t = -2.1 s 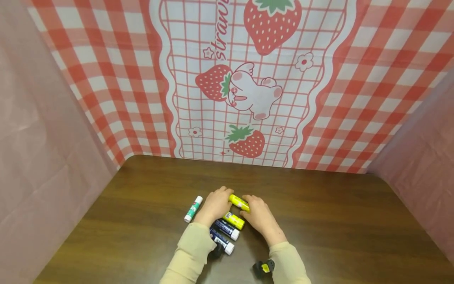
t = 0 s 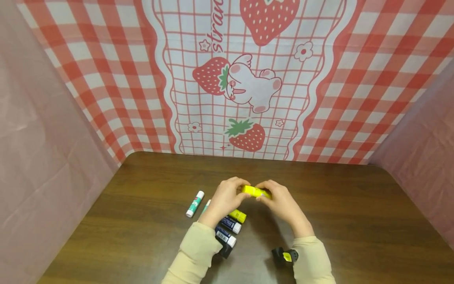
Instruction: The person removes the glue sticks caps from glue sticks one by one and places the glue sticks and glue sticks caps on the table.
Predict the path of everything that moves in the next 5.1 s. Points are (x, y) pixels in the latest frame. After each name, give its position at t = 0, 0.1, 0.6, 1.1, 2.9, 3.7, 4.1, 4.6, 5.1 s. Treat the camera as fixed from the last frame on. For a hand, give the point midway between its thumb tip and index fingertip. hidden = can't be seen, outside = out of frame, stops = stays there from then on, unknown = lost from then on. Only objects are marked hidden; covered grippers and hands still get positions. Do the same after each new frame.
yellow glue stick: (258, 192) (258, 193) (262, 192) (264, 193) (344, 197) (307, 188) (300, 186) (288, 189) (284, 194)
yellow glue stick cap: (246, 189) (247, 189) (250, 190) (253, 189) (221, 172) (250, 180) (262, 190) (261, 194) (261, 196)
left hand: (254, 189) (255, 189) (256, 188) (261, 188) (227, 173) (256, 177) (268, 188) (266, 191) (265, 194)
right hand: (259, 192) (261, 192) (264, 192) (265, 192) (343, 195) (311, 184) (303, 185) (292, 187) (289, 191)

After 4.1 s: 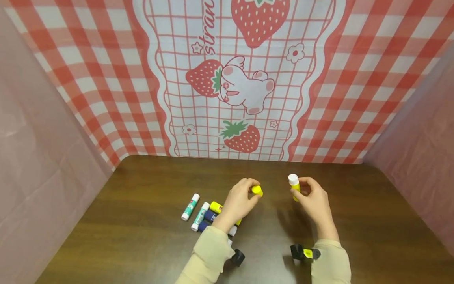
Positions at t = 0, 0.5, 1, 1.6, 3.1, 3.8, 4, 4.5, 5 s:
yellow glue stick: (294, 187) (283, 190) (279, 195) (273, 195) (270, 192) stops
left hand: (263, 189) (261, 192) (260, 195) (262, 197) (261, 196) (261, 195) (260, 195) (252, 185) (228, 189)
right hand: (297, 185) (287, 188) (284, 192) (278, 193) (274, 190) (274, 191) (274, 189) (275, 180) (248, 189)

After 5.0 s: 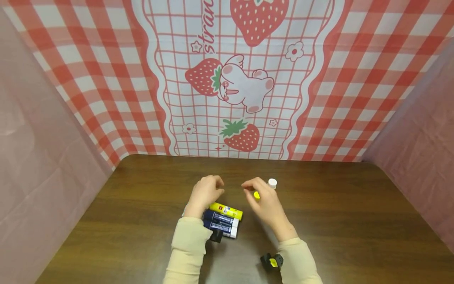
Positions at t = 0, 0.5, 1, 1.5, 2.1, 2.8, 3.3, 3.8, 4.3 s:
yellow glue stick: (228, 211) (228, 211) (231, 210) (232, 209) (234, 206) (236, 202) (235, 200) (235, 201) (243, 198)
yellow glue stick cap: (214, 207) (215, 208) (216, 209) (218, 207) (221, 200) (227, 195) (225, 192) (223, 193) (228, 189)
left hand: (228, 188) (222, 198) (223, 208) (224, 206) (228, 202) (235, 197) (233, 193) (231, 193) (236, 190)
right hand: (248, 188) (234, 205) (235, 211) (236, 211) (233, 205) (234, 201) (232, 199) (231, 199) (237, 196)

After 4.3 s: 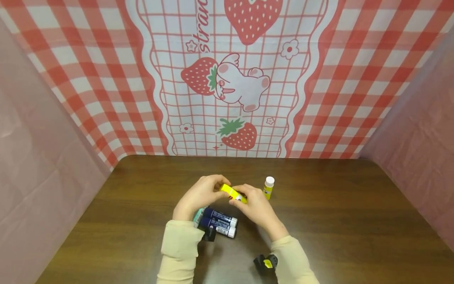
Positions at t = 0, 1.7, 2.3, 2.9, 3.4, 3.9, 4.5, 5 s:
yellow glue stick: (236, 196) (271, 204) (271, 195) (275, 198) stops
yellow glue stick cap: (226, 188) (179, 183) (205, 183) (232, 188) (243, 193) (245, 197) (252, 201) (255, 202)
left hand: (234, 189) (191, 180) (214, 183) (238, 187) (250, 193) (252, 197) (259, 199) (262, 200)
right hand: (234, 195) (268, 206) (270, 194) (275, 194) stops

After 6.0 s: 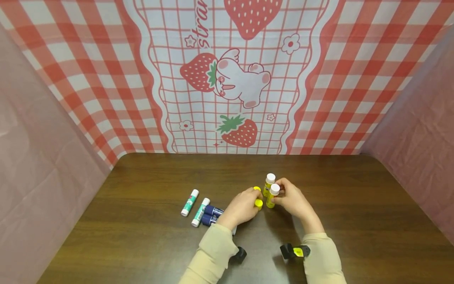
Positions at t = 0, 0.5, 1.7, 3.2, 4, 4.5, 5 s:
dark blue glue stick: (218, 212) (218, 212) (218, 212) (218, 212) (225, 213) stops
left hand: (264, 203) (264, 203) (265, 201) (221, 199) (218, 207) (218, 212) (221, 209)
right hand: (278, 192) (278, 193) (277, 191) (237, 203) (232, 215) stops

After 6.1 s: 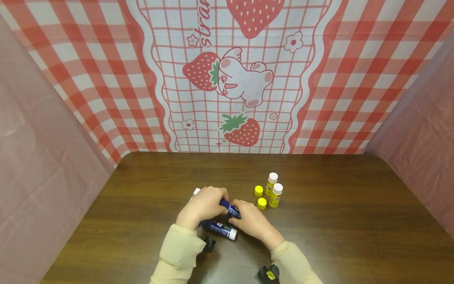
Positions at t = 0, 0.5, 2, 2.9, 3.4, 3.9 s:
dark blue glue stick: (233, 211) (235, 207) (245, 204) (253, 181) (275, 175) (292, 185)
dark blue glue stick cap: (224, 204) (222, 199) (193, 181) (220, 180) (239, 193) (253, 205)
left hand: (232, 206) (230, 201) (204, 182) (228, 180) (247, 193) (261, 205)
right hand: (234, 213) (237, 209) (250, 208) (255, 183) (277, 176) (293, 185)

